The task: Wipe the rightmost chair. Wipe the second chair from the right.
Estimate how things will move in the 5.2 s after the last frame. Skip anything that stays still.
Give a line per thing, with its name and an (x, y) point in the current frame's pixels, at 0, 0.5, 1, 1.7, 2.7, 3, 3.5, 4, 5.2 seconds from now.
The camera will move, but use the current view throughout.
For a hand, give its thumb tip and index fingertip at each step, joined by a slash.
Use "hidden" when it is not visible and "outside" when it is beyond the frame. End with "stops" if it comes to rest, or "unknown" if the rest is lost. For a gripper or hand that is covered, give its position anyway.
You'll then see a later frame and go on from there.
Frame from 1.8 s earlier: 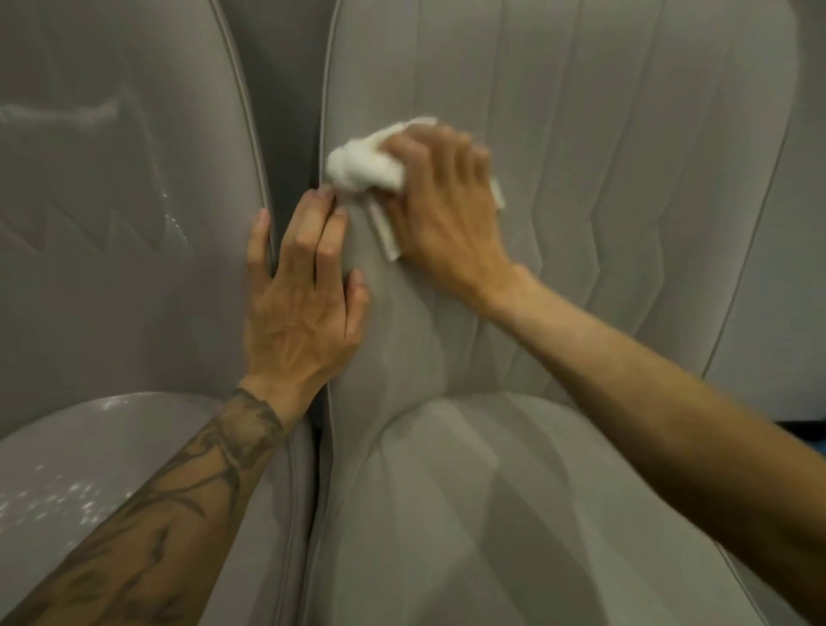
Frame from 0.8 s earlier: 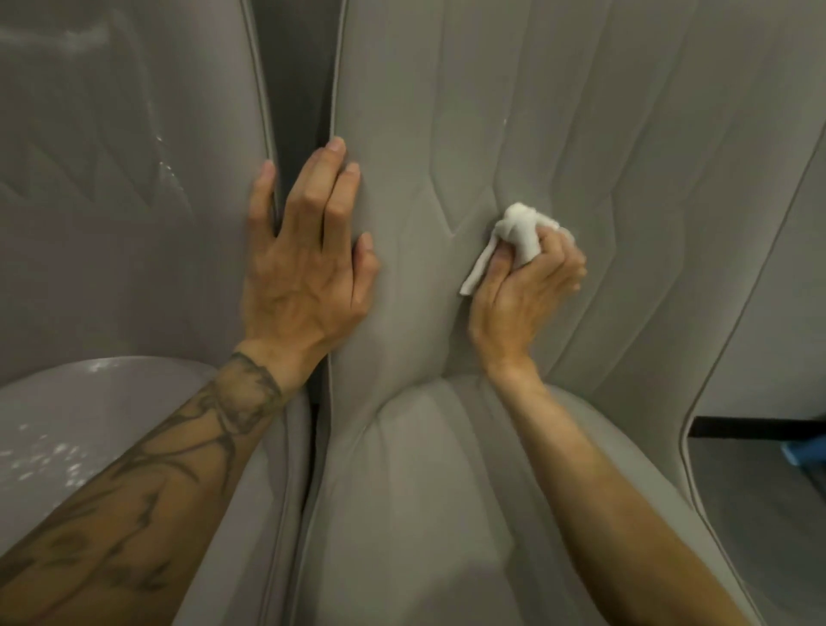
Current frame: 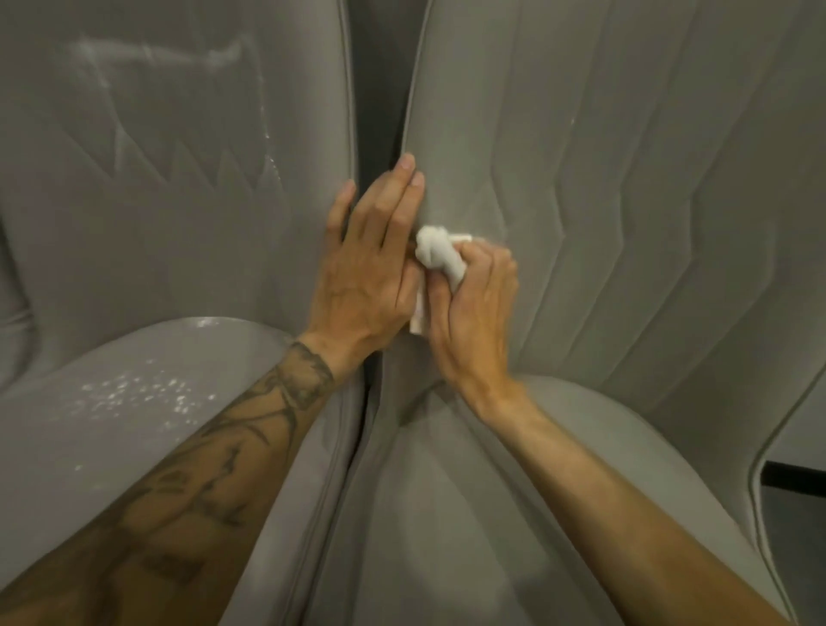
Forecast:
white wiping cloth: (441, 265) (261, 484) (273, 466) (275, 451) (217, 428) (254, 405) (255, 385) (169, 408) (231, 381)
left hand: (411, 242)/(406, 177) (164, 471)/(179, 430) outside outside outside outside outside/(5, 468) outside outside
right hand: (440, 268)/(452, 256) (252, 473)/(272, 472) (264, 461)/(292, 456) (267, 446)/(301, 438) (212, 428)/(240, 406) (246, 415)/(263, 396) (251, 380)/(262, 363) (162, 413)/(178, 395) (225, 377)/(249, 378)

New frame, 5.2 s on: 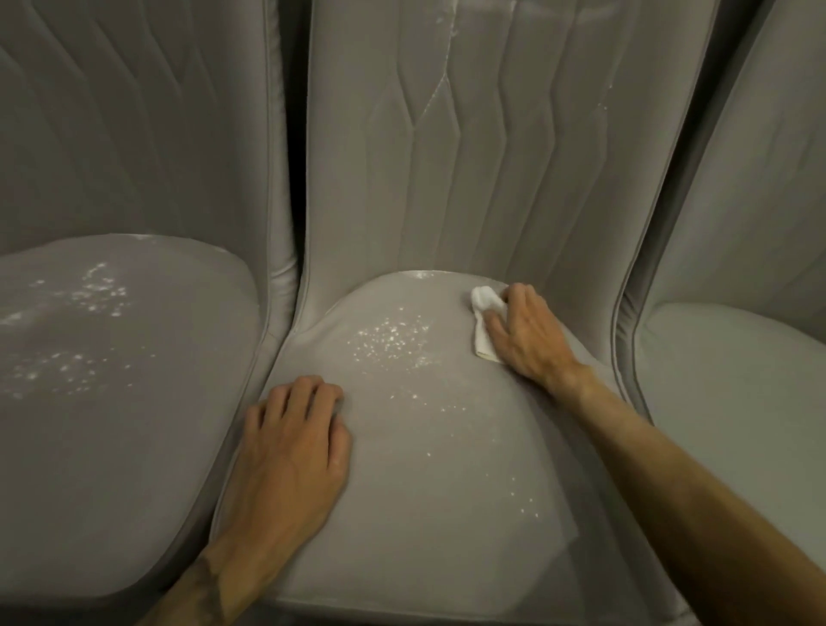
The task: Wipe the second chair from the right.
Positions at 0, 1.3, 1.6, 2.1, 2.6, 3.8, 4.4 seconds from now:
white wiping cloth: (492, 318) (380, 343) (406, 363) (435, 387) (523, 394) (491, 479) (387, 363)
left hand: (331, 421)/(336, 407) (331, 421)/(334, 406) (331, 423)/(334, 405) (330, 423)/(333, 406) (330, 425)/(332, 407) (325, 428)/(331, 407) (275, 425)/(277, 423)
right hand: (491, 313)/(507, 314) (381, 333)/(392, 325) (406, 351)/(420, 347) (436, 376)/(447, 368) (523, 380)/(534, 371) (504, 476)/(511, 467) (394, 356)/(406, 351)

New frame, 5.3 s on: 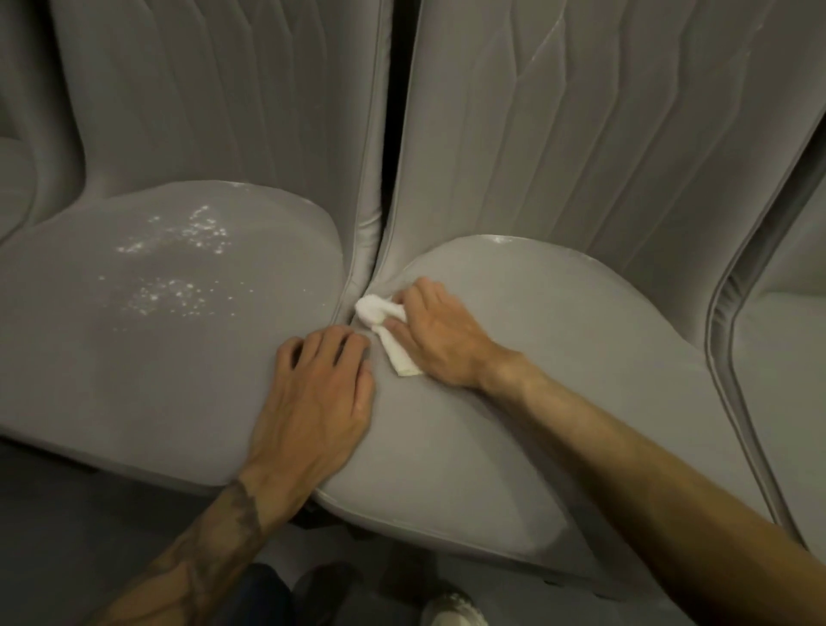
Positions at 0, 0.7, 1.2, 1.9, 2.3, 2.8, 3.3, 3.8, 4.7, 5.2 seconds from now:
white wiping cloth: (390, 329) (363, 370) (362, 455) (354, 483) (377, 465) (520, 312) (538, 259) (567, 265) (502, 246) (452, 251)
left hand: (357, 367)/(360, 358) (314, 375)/(321, 386) (306, 363)/(315, 371) (323, 370)/(321, 377) (327, 374)/(319, 376) (366, 351)/(356, 342) (416, 290)/(404, 286) stops
right hand: (391, 320)/(404, 309) (360, 363)/(372, 351) (355, 437)/(361, 416) (342, 478)/(352, 452) (378, 454)/(387, 432) (531, 309)/(541, 311) (556, 256)/(555, 254) (585, 260)/(590, 264) (510, 244)/(512, 239) (457, 245)/(461, 242)

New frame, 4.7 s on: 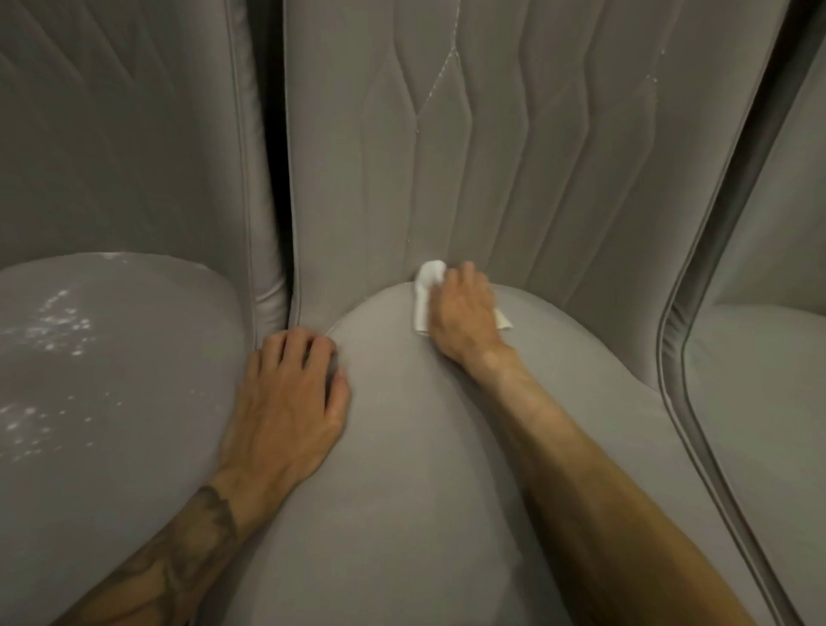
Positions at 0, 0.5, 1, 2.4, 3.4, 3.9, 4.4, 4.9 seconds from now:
white wiping cloth: (435, 294) (380, 309) (401, 299) (369, 311) (512, 235) outside outside outside
left hand: (334, 372)/(325, 362) (333, 373)/(323, 363) (332, 373)/(323, 363) (333, 370)/(320, 360) (353, 249)/(339, 222) outside outside outside
right hand: (443, 292)/(445, 284) (383, 302)/(389, 295) (411, 296)/(419, 288) (376, 308)/(379, 300) (518, 233)/(521, 224) outside outside outside

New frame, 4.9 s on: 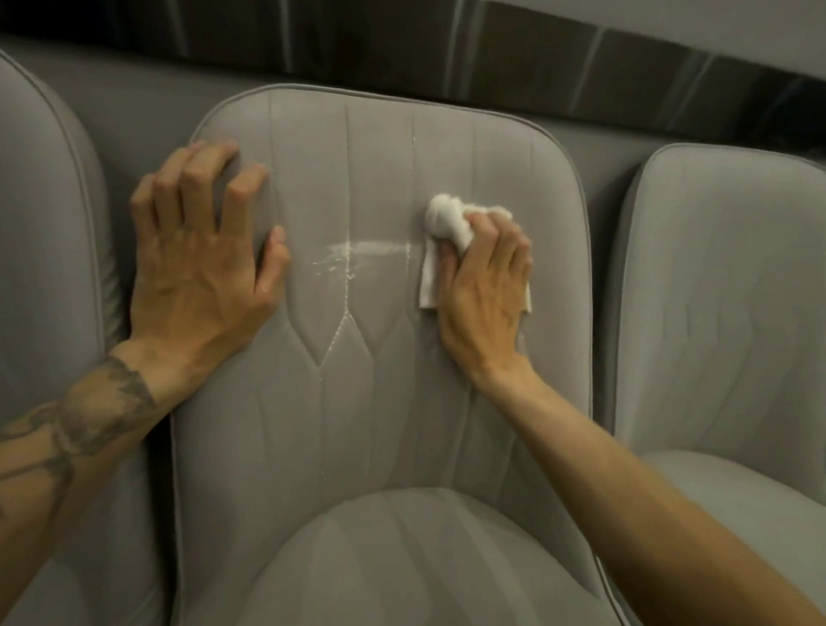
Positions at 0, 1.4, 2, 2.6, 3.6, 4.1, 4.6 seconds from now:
white wiping cloth: (454, 239) (469, 161) (428, 326) (439, 340) (407, 390) (414, 375) (437, 313)
left hand: (270, 228)/(244, 167) (264, 237)/(244, 171) (264, 239)/(243, 177) (261, 237)/(238, 180) (260, 246)/(240, 184) (255, 361)/(243, 307) (251, 358)/(241, 307)
right hand: (449, 239)/(472, 219) (468, 161)/(490, 146) (422, 333)/(439, 304) (429, 342)/(452, 319) (401, 390)/(421, 366) (411, 377)/(428, 353) (429, 317)/(450, 292)

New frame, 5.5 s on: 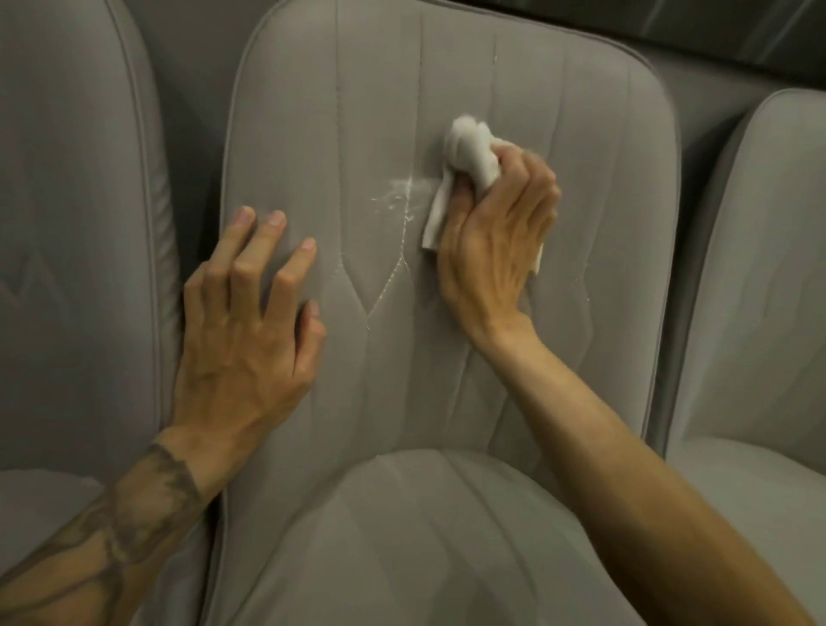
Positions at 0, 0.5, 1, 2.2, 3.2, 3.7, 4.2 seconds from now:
white wiping cloth: (471, 174) (402, 184) (361, 228) (353, 307) (424, 303) (389, 357) (349, 252)
right hand: (471, 177)/(501, 153) (395, 195)/(421, 162) (354, 239)/(370, 203) (349, 311)/(364, 281) (423, 311)/(438, 281) (381, 360)/(402, 335) (338, 264)/(370, 232)

